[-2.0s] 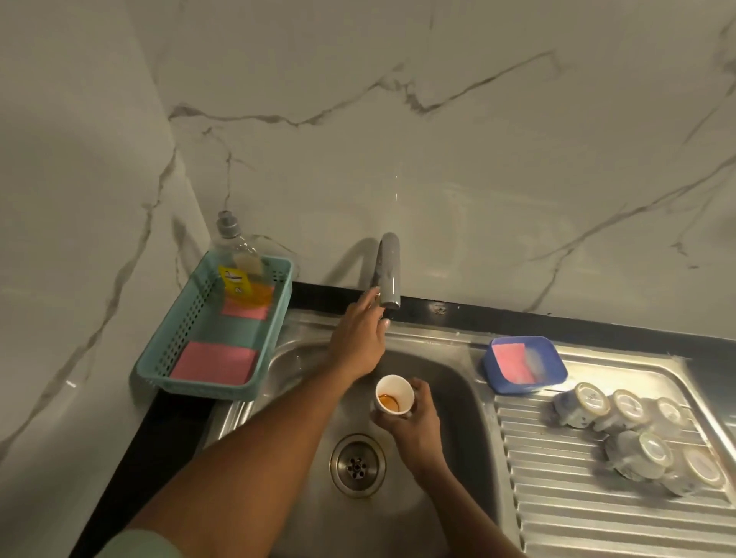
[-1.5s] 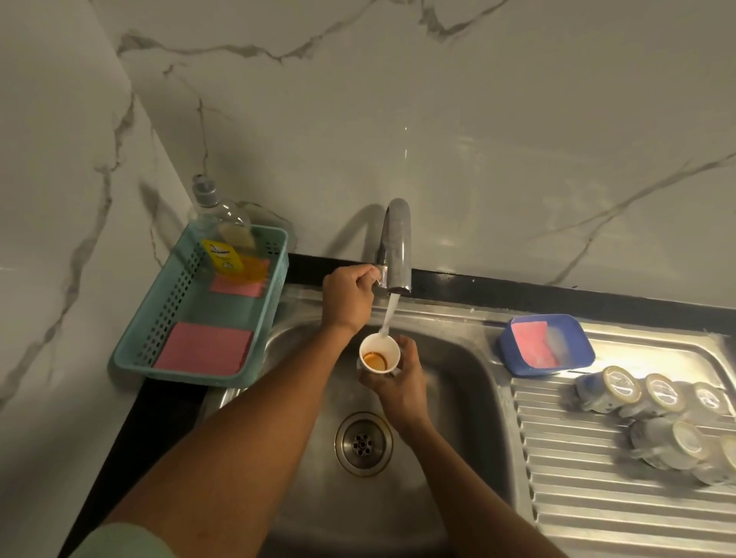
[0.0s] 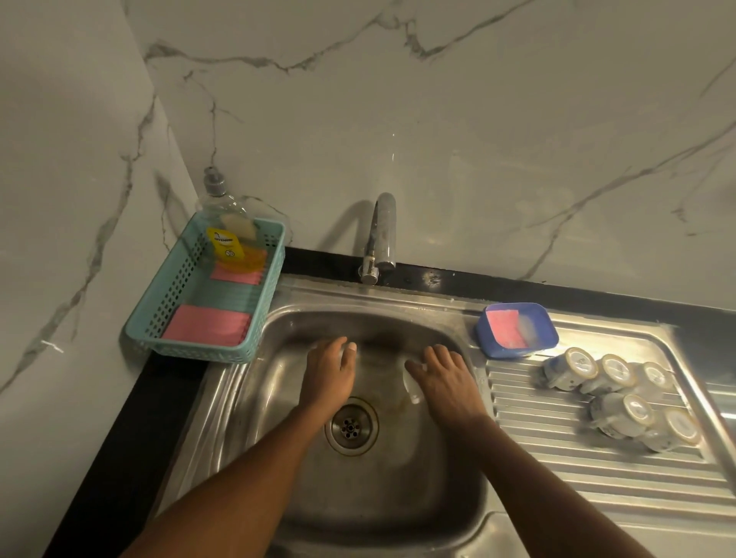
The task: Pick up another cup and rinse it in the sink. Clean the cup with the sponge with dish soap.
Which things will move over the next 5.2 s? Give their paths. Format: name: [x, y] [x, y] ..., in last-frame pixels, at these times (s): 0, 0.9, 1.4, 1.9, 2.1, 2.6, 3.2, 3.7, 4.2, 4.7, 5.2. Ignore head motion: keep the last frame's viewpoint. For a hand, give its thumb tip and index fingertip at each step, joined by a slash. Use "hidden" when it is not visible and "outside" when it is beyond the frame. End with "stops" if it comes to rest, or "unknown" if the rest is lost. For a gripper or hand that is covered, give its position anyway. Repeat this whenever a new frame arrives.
small white cup with blue flower print: hidden [397, 367] [395, 363] [394, 367] [391, 361] [380, 360] [380, 360] [382, 368] [365, 386] [399, 422] [417, 383]
thin pink sponge: [506, 328] [506, 328] [494, 332] [507, 328] [525, 313] [535, 305] [525, 318] [439, 378] [406, 406] hidden hidden
left hand: [351, 346]/[345, 340] [391, 345]/[407, 361] [389, 342]/[398, 357] [387, 345]/[397, 359] [384, 341]/[394, 355] [373, 341]/[380, 355] [373, 340]/[381, 354] [375, 347]/[384, 362] [367, 365]/[365, 368] [421, 383]/[414, 405] [416, 363]/[421, 380]
right hand: [425, 399]/[410, 365] [423, 369]/[433, 347] [498, 343]/[488, 328] [512, 328]/[514, 321] [530, 311]/[522, 305] [538, 297]/[533, 298] [526, 313]/[522, 314] [440, 381]/[434, 376] [413, 407]/[407, 402] [405, 433]/[382, 411] [410, 411]/[395, 416]

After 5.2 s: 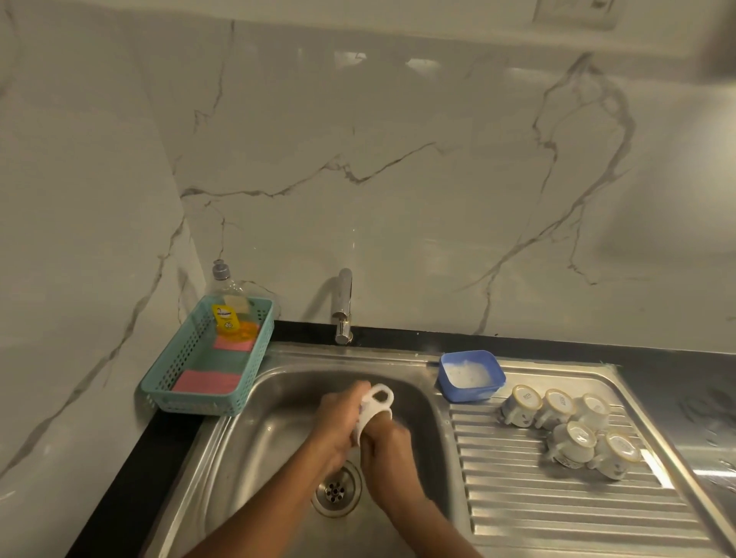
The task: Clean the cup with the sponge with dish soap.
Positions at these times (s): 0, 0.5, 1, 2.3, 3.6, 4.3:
small white cup with blue flower print: [373, 411] [359, 414] [360, 400] [358, 391] [354, 420] [347, 419]
left hand: [369, 393]/[377, 409] [361, 392]/[365, 410] [363, 377]/[371, 390] [360, 358]/[367, 372] [361, 395]/[363, 406] [359, 377]/[355, 388]
right hand: [364, 429]/[350, 432] [347, 433]/[335, 432] [349, 423]/[339, 419] [352, 404]/[339, 389] [352, 437]/[342, 430] [372, 392]/[364, 404]

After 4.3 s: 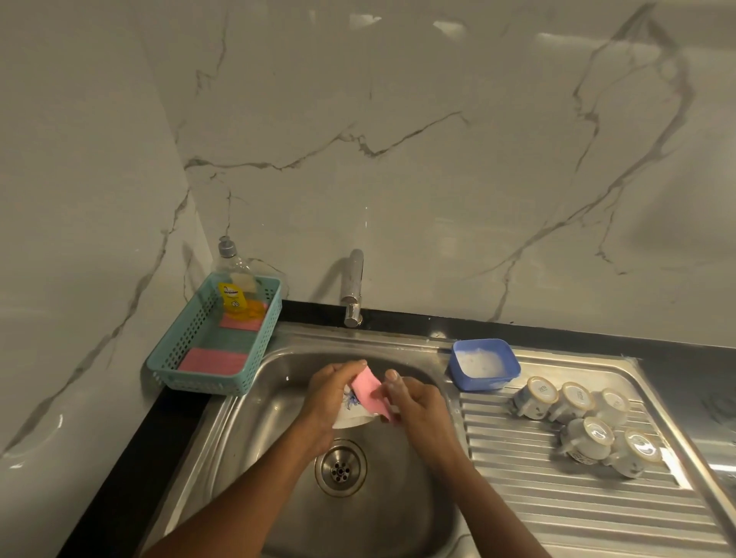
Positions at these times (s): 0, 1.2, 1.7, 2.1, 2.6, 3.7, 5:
small white cup with blue flower print: [354, 407] [357, 399] [360, 397] [357, 387] [365, 382] [359, 374] [352, 382]
thin pink sponge: [370, 391] [377, 386] [368, 366] [367, 362] [371, 390] [375, 374] [368, 387]
left hand: [368, 365]/[363, 375] [363, 362]/[368, 374] [372, 367]/[367, 375] [374, 372]/[367, 372] [358, 361]/[368, 377] [361, 361]/[367, 358] [346, 367]/[361, 376]
right hand: [382, 382]/[373, 393] [382, 384]/[368, 398] [372, 374]/[368, 394] [368, 372]/[369, 395] [360, 415]/[353, 401] [382, 378]/[378, 359] [369, 379]/[368, 360]

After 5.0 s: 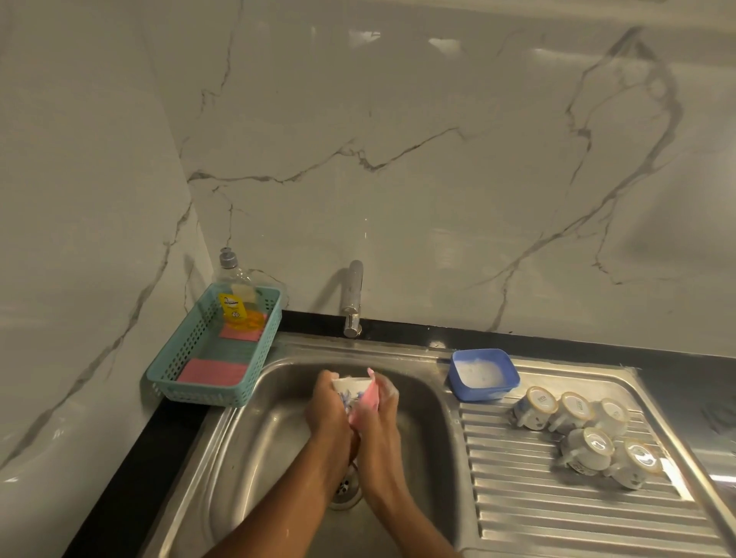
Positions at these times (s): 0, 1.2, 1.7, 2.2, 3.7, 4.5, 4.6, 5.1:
small white cup with blue flower print: [352, 394] [381, 378] [371, 375] [372, 396] [363, 400] [356, 385] [355, 378] [362, 388]
thin pink sponge: [368, 398] [395, 378] [377, 386] [397, 393] [391, 397] [368, 398] [370, 389] [377, 406]
left hand: [346, 378]/[361, 387] [356, 358]/[383, 376] [368, 379]/[384, 378] [359, 384]/[376, 386] [356, 350]/[370, 384] [359, 364]/[362, 374] [366, 363]/[370, 371] [365, 362]/[364, 376]
right hand: [369, 390]/[368, 371] [402, 365]/[393, 349] [391, 373]/[384, 351] [395, 385]/[380, 384] [394, 386]/[368, 407] [369, 408]/[363, 405] [382, 393]/[377, 389] [378, 407]/[374, 405]

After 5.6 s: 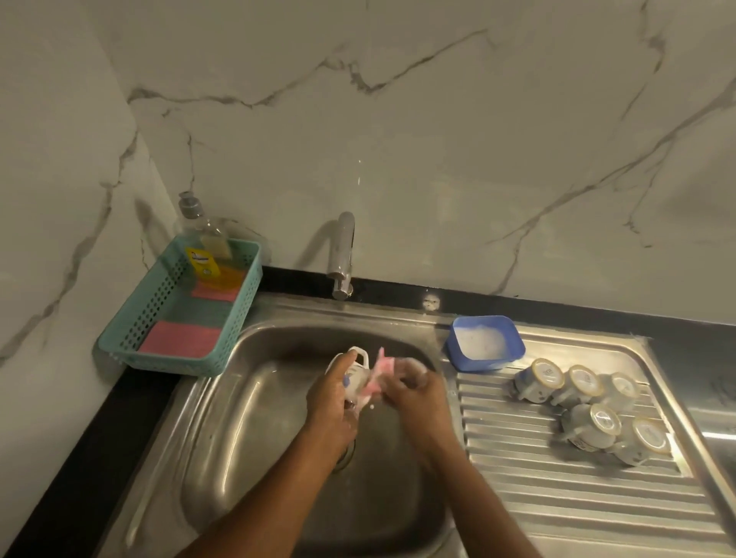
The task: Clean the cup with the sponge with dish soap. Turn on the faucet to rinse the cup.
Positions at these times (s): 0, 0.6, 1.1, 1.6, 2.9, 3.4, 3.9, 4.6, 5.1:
small white cup with blue flower print: [353, 375] [360, 390] [344, 367] [313, 377] [310, 393] [330, 364] [341, 363] [337, 366] [344, 368]
thin pink sponge: [379, 372] [476, 334] [474, 342] stops
chrome faucet handle: [342, 289] [342, 289] [359, 290] [338, 286] stops
left hand: [359, 354]/[360, 365] [356, 359]/[356, 369] [339, 340]/[345, 352] [311, 358]/[321, 360] [303, 370]/[313, 381] [319, 350]/[341, 367] [329, 344]/[339, 343] [337, 342]/[344, 351] [326, 351]/[343, 360]
right hand: [393, 366]/[385, 370] [472, 349]/[475, 340] [349, 316]/[354, 290] [317, 340]/[311, 336] [329, 370]/[316, 345] [313, 379]/[326, 350] [327, 367]/[335, 345] [315, 381]/[333, 353] [329, 377]/[356, 355]

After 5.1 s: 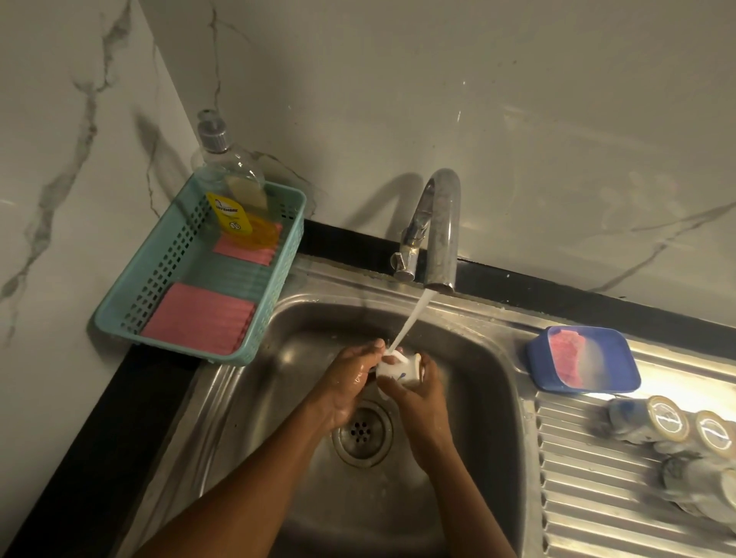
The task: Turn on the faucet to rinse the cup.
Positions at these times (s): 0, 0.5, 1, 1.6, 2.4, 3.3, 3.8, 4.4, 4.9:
small white cup with blue flower print: [399, 368] [380, 368] [383, 359] [368, 358] [384, 335] [384, 354] [385, 358] [388, 350] [381, 366]
left hand: [379, 343]/[398, 357] [375, 328]/[383, 343] [348, 322]/[381, 337] [326, 343]/[347, 353] [386, 316]/[390, 321] [377, 329]/[391, 349] [381, 331]/[388, 352] [379, 331]/[391, 355] [375, 335]/[389, 357]
right hand: [381, 379]/[414, 351] [350, 396]/[381, 339] [358, 374]/[387, 353] [351, 368]/[377, 350] [394, 333]/[370, 332] [377, 363]/[372, 356] [373, 373]/[367, 371] [376, 359]/[369, 364] [371, 386]/[362, 372]

